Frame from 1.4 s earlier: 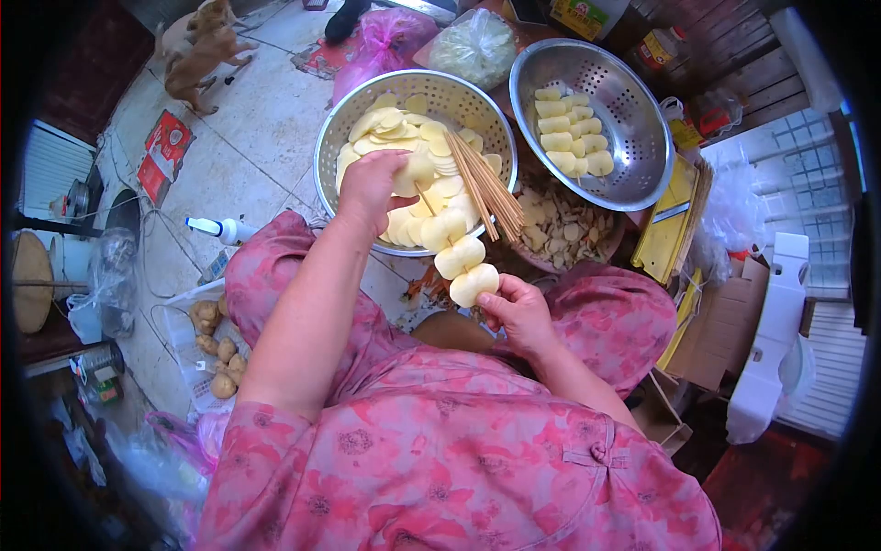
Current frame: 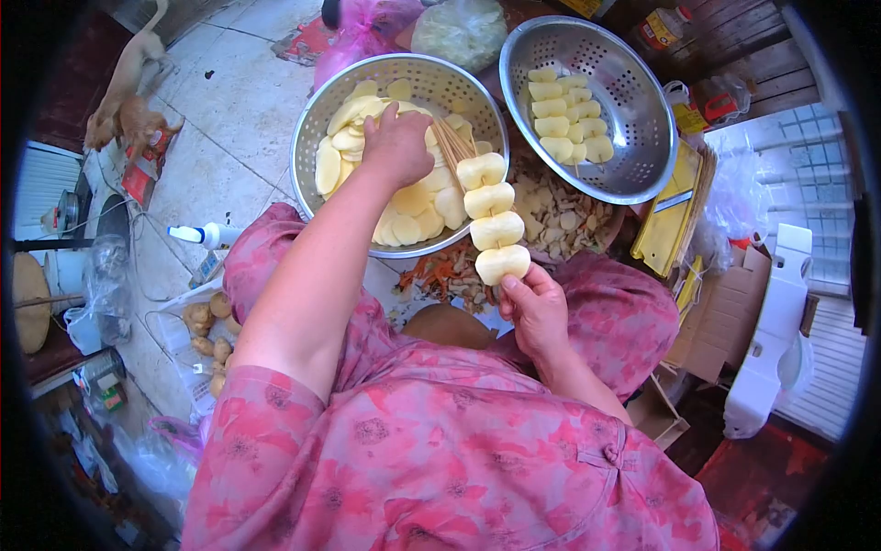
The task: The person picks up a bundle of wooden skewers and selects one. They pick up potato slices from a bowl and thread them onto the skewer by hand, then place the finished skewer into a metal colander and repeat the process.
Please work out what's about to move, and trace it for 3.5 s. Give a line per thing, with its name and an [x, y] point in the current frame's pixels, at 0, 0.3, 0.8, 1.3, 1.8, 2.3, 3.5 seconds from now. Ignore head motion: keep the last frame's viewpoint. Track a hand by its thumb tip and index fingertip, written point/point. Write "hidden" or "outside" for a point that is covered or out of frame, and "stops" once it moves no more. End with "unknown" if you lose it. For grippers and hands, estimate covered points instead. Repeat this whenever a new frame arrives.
wooden skewer with potato slices: [493, 216] [496, 210] [454, 243] [438, 265] [438, 266] [439, 264] [443, 249]
potato slice: [480, 171] [485, 163] [433, 200] [411, 225] [413, 233] [413, 230] [427, 211]
potato slice: hidden hidden [401, 166] [376, 174] [393, 197] [386, 186] [416, 175]
left hand: [419, 150]/[426, 120] [418, 168]/[424, 149] [401, 172]/[399, 161] [379, 177]/[383, 163] [391, 197]/[396, 189] [382, 176]/[386, 167] [412, 201]/[409, 177]
right hand: [506, 277]/[501, 269] [512, 273]/[507, 263] [488, 301]/[483, 293] [474, 321]/[471, 314] [474, 318]/[472, 314] [474, 321]/[472, 316] [475, 312]/[471, 303]

